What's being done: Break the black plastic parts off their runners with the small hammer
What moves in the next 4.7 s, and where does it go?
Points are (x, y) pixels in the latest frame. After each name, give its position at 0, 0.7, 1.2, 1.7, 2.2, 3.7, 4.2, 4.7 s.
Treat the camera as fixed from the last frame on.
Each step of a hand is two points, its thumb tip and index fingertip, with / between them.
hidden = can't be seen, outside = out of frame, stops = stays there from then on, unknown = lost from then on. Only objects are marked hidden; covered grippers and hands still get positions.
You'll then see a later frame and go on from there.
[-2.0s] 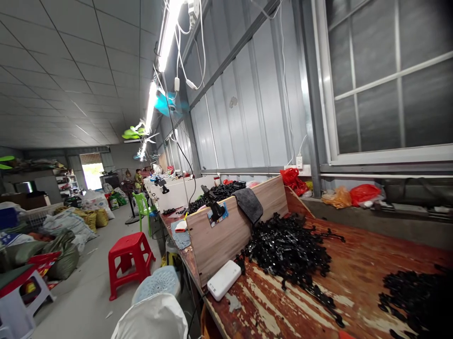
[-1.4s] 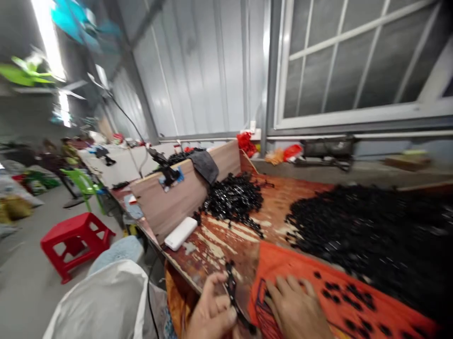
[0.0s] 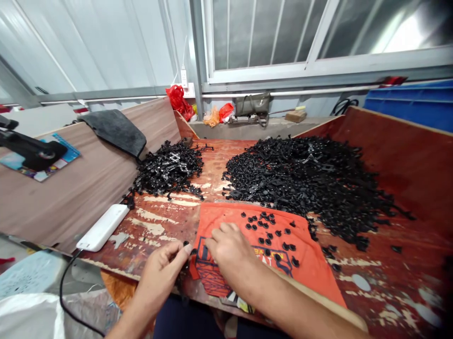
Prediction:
small wooden-handled hammer: (297, 287) (297, 287) (267, 265) (271, 261) (259, 258) (265, 252) stops
black plastic runner piece: (186, 266) (191, 242) (204, 243) (203, 242) (203, 244) (211, 236) stops
left hand: (190, 245)/(179, 266) (193, 236)/(181, 253) (212, 228)/(201, 243) (212, 230)/(201, 243) (209, 227)/(201, 244) (210, 224)/(203, 241) (210, 223)/(205, 242) unknown
right hand: (212, 249)/(212, 253) (226, 239)/(224, 235) (268, 270)/(267, 272) (276, 274)/(259, 259) (263, 272)/(240, 244) (267, 261)/(250, 230) unknown

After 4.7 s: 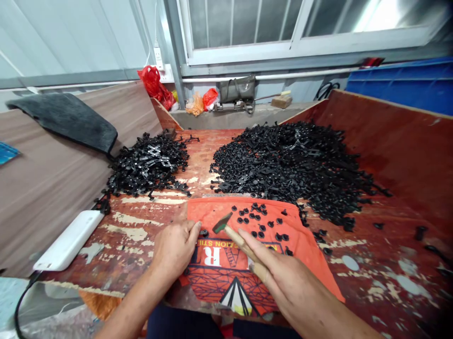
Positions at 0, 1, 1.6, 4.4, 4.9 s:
small wooden-handled hammer: (262, 266) (243, 264) (259, 257) hidden hidden
black plastic runner piece: (198, 238) (196, 241) (165, 266) hidden hidden
right hand: (257, 261)/(235, 229) (238, 261)/(219, 235) (255, 251)/(238, 230) unknown

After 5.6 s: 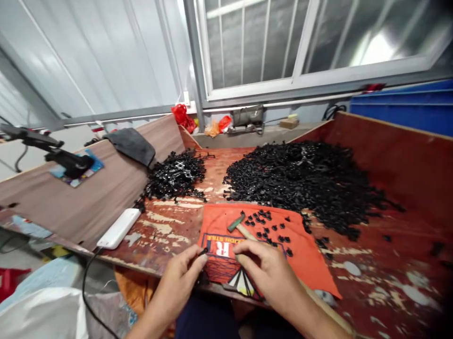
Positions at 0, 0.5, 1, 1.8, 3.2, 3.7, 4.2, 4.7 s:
small wooden-handled hammer: (273, 259) (273, 259) (273, 259) (273, 259) (273, 259) (272, 255) (271, 254) (262, 267)
black plastic runner piece: (202, 266) (197, 265) (202, 257) (213, 256) stops
left hand: (207, 253)/(209, 265) (203, 251)/(202, 265) (211, 242)/(208, 255) (222, 240)/(212, 253) (219, 242)/(208, 251) (217, 244)/(213, 255) stops
right hand: (240, 252)/(233, 256) (232, 241)/(222, 241) (228, 244)/(227, 248) (229, 245)/(226, 248) (237, 245)/(229, 245) (275, 256)/(277, 257) (281, 269)/(261, 237) (272, 271)/(250, 240)

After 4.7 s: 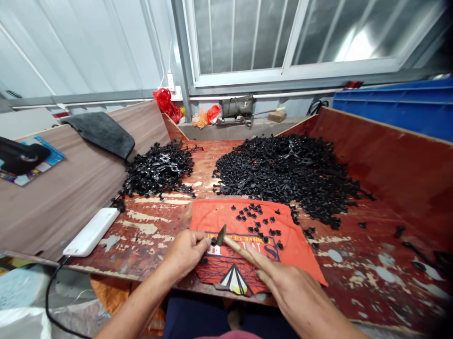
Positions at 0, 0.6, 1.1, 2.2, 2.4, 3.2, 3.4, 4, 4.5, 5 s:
small wooden-handled hammer: (262, 269) (263, 261) (263, 264) (270, 263) (270, 264) (287, 268) stops
right hand: (268, 267)/(245, 237) (266, 265)/(246, 234) (268, 266)/(244, 236) (273, 267)/(249, 237) (270, 264)/(250, 239) (217, 238)/(217, 243) (216, 241)/(216, 243) (217, 245)/(217, 245) stops

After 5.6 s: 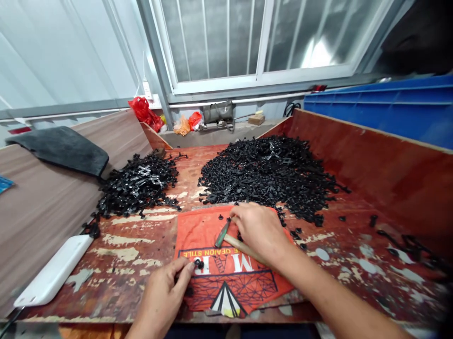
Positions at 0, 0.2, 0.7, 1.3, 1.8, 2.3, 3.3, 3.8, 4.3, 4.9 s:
small wooden-handled hammer: (262, 259) (262, 259) (262, 259) (262, 259) (262, 259) (268, 263) (235, 281) (291, 255) (233, 216) (258, 215)
black plastic runner piece: (190, 279) (182, 279) (184, 266) (192, 265) (192, 265) (192, 266) (192, 268) (189, 237) (177, 259) (194, 234)
small round black plastic cap: hidden hidden (202, 249) (202, 249) (200, 250) (202, 249) (199, 255) (197, 221) (182, 234) (197, 216)
left hand: (193, 264)/(191, 282) (187, 263)/(186, 279) (191, 246)/(185, 264) (197, 247)/(188, 265) (196, 247)/(186, 266) (197, 247)/(191, 267) (195, 249)/(188, 267) (202, 238)/(200, 237) (190, 256)/(189, 253) (207, 231)/(200, 227)
right hand: (229, 225)/(229, 226) (219, 212)/(223, 214) (204, 251)/(205, 252) (205, 250)/(204, 250) (208, 247)/(205, 253) (269, 262)/(270, 262) (253, 278)/(231, 250) (279, 261)/(272, 264) (223, 219)/(229, 218) (256, 233)/(252, 233)

